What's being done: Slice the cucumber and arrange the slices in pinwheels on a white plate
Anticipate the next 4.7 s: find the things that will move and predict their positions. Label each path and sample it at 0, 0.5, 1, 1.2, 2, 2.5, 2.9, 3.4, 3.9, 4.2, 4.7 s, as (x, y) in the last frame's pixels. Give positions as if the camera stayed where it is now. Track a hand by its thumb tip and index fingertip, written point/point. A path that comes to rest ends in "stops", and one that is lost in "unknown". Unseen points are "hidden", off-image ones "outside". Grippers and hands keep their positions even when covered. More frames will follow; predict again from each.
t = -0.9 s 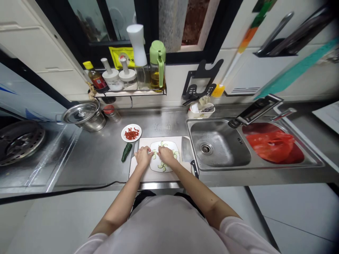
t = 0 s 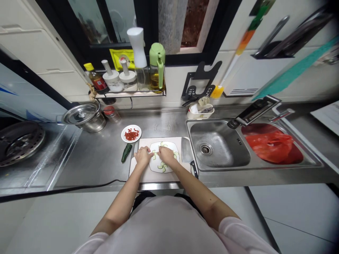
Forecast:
red chili piece: hidden hidden hidden hidden hidden hidden hidden hidden (145, 130) (155, 133) (160, 136)
left hand: (153, 153)/(149, 152) (153, 152)/(151, 152) (153, 151)/(154, 153) (153, 151)/(154, 152) (129, 137)/(129, 136) (134, 130)/(136, 130) (133, 131)/(134, 132) (134, 130)/(135, 131) (144, 131)/(146, 132) (154, 134)/(155, 135) (157, 136)/(158, 137)
right hand: (159, 152)/(160, 151) (163, 146)/(164, 147) (178, 148)/(177, 150) (180, 149)/(179, 151) (169, 156)/(170, 158) (170, 154)/(170, 156) (171, 153)/(171, 155) (173, 155)/(173, 157) (166, 140)/(165, 141) (159, 136)/(157, 134) (163, 137)/(162, 138)

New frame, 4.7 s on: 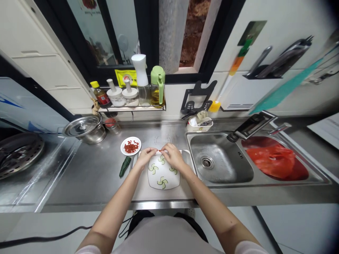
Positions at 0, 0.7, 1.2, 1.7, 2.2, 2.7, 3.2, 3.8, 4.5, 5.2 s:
red chili piece: (159, 150) (161, 157) stops
left hand: (156, 149)/(157, 151) (160, 157)/(159, 156) (160, 157)/(159, 158) (160, 157)/(159, 158) (161, 157)/(159, 157) (160, 157)/(159, 157) (158, 155)/(158, 156) (127, 147)/(127, 146) (128, 147)/(129, 147) (128, 141)/(129, 144)
right hand: (162, 151)/(161, 151) (164, 158)/(163, 159) (164, 158)/(163, 159) (165, 157)/(165, 157) (165, 156)/(164, 157) (163, 157)/(164, 157) (165, 155)/(164, 156) (173, 165)/(173, 168) (172, 169)/(172, 171) (173, 171)/(173, 174)

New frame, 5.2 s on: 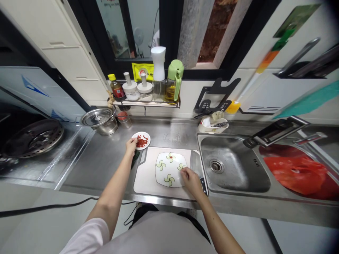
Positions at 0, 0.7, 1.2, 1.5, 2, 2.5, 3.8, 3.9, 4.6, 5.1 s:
red chili piece: (137, 139) (172, 155) (181, 161) (178, 165) (181, 167) stops
left hand: (139, 136)/(139, 139) (172, 154)/(171, 157) (179, 160)/(178, 162) (177, 164)/(176, 165) (181, 166)/(179, 167) (181, 167)/(179, 168) (181, 166)/(179, 168) (181, 166)/(179, 168) (166, 162)/(166, 163) (145, 150)/(145, 150)
right hand: (182, 171)/(181, 173) (178, 158)/(177, 158) (184, 161)/(183, 162) (186, 167)/(185, 168) (184, 168)/(183, 169) (184, 168)/(183, 169) (185, 168)/(183, 167) (185, 167)/(183, 167) (176, 176)/(175, 177) (173, 174)/(173, 175)

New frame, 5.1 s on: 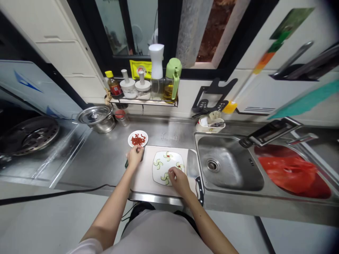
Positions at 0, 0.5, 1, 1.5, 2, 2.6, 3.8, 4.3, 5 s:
red chili piece: hidden hidden hidden hidden (150, 146) (166, 160) (165, 177) stops
left hand: (142, 148)/(142, 148) (132, 144)/(132, 144) (133, 142)/(132, 143) (132, 142)/(132, 143) (149, 145)/(148, 145) (166, 162)/(164, 159) (162, 176)/(163, 175) stops
right hand: (170, 172)/(169, 174) (171, 171)/(170, 172) (172, 170)/(171, 172) (173, 172)/(172, 174) (172, 167)/(171, 168) (169, 163)/(167, 162) (168, 177)/(167, 178) stops

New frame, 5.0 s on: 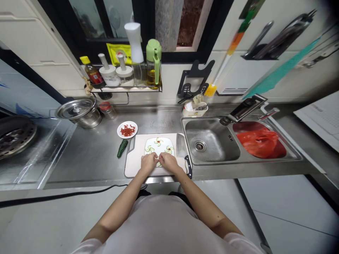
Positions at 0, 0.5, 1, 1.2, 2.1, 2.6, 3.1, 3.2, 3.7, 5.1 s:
red chili piece: hidden hidden hidden hidden hidden hidden (138, 134) (142, 137) (150, 143) (149, 148)
left hand: (157, 159)/(157, 158) (157, 159)/(157, 158) (154, 154)/(154, 153) (149, 147)/(149, 146) (125, 134)/(126, 133) (127, 132)/(128, 133) (137, 134)/(137, 135) (141, 137)/(141, 137) (148, 142)/(148, 143) (147, 146)/(147, 147)
right hand: (161, 159)/(160, 159) (161, 159)/(160, 160) (164, 157)/(163, 157) (165, 155)/(164, 155) (166, 149)/(165, 150) (166, 149)/(166, 150) (163, 145)/(162, 146) (160, 143)/(159, 143) (152, 142)/(151, 143) (152, 147)/(152, 148)

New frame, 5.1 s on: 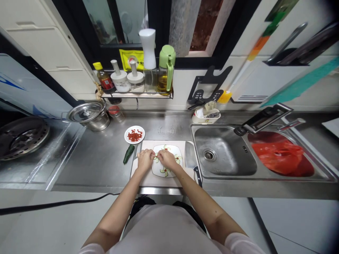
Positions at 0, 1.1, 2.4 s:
left hand: (154, 155)/(154, 155) (155, 155)/(155, 156) (149, 161)/(149, 158)
right hand: (159, 155)/(159, 157) (158, 155)/(158, 157) (185, 163)/(184, 162)

